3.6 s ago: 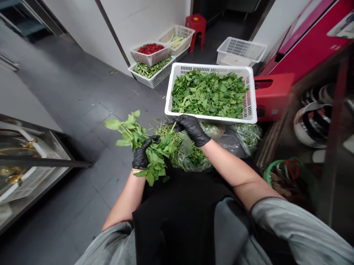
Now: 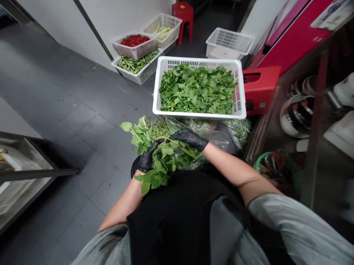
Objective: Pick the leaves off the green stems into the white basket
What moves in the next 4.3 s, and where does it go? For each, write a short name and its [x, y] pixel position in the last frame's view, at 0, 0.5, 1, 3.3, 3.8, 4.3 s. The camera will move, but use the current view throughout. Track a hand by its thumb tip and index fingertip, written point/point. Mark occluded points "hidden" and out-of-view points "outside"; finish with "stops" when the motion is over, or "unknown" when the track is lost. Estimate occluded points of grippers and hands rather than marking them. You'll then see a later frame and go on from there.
bunch of leafy green stems: [152, 149] [151, 150] [145, 148] hidden [141, 151] [131, 150]
right hand: [173, 132]/[173, 134] [158, 146]/[157, 146] [178, 124]/[176, 128] [172, 120]/[172, 116] [155, 151]/[160, 154] [164, 111]/[168, 118]

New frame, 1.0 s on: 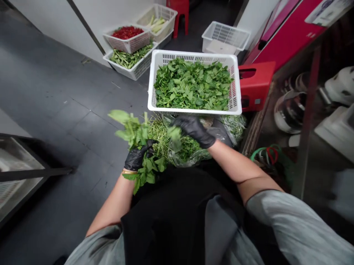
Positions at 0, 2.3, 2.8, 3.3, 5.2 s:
bunch of leafy green stems: [140, 146] hidden [136, 148] [125, 148] [141, 147]
right hand: [174, 121]/[172, 125] [167, 117]/[167, 112] [150, 149]/[156, 151] [159, 107]/[163, 114] [152, 136]/[153, 137]

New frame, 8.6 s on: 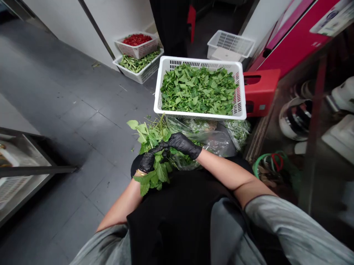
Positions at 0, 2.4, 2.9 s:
bunch of leafy green stems: [153, 149] [143, 154] [134, 153]
left hand: [163, 147]/[162, 144] [156, 152]/[160, 150] [138, 140]/[148, 142]

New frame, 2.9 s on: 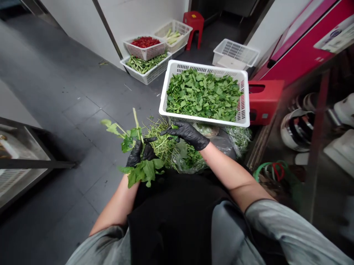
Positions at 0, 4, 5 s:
bunch of leafy green stems: [139, 153] [159, 152] [147, 151]
left hand: [144, 140]/[154, 143] [169, 156]/[165, 151] [160, 148]/[159, 149]
right hand: [165, 134]/[164, 132] [168, 156]/[167, 150] [163, 148]/[166, 149]

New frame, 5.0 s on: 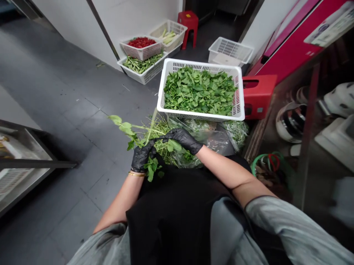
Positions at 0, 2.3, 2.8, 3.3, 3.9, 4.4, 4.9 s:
bunch of leafy green stems: [146, 144] [153, 144] [150, 141] [145, 132] [148, 142] [151, 143] [153, 141]
left hand: [158, 141]/[157, 142] [165, 149]/[165, 142] [156, 132]/[158, 136] [153, 131]/[155, 131] [152, 140]/[151, 142] [157, 145]/[159, 147] [158, 140]/[159, 144]
right hand: [161, 140]/[164, 142] [166, 150]/[176, 153] [162, 136]/[174, 140] [180, 98]/[180, 103] [176, 114]/[177, 117] [180, 107]/[180, 111] [184, 98]/[185, 101]

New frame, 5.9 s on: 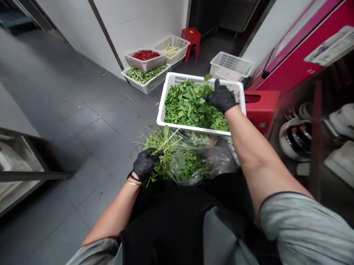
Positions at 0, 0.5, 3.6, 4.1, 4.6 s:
bunch of leafy green stems: [159, 151] [158, 156] [154, 154] [157, 164] [161, 162]
left hand: [163, 152]/[160, 152] [162, 145]/[164, 146] [151, 160]/[145, 144] [146, 157]/[148, 150] [161, 148]/[157, 148]
right hand: [203, 84]/[210, 80] [200, 102]/[204, 100] [145, 153]/[152, 158] [148, 162]/[159, 161] [157, 167]/[168, 165]

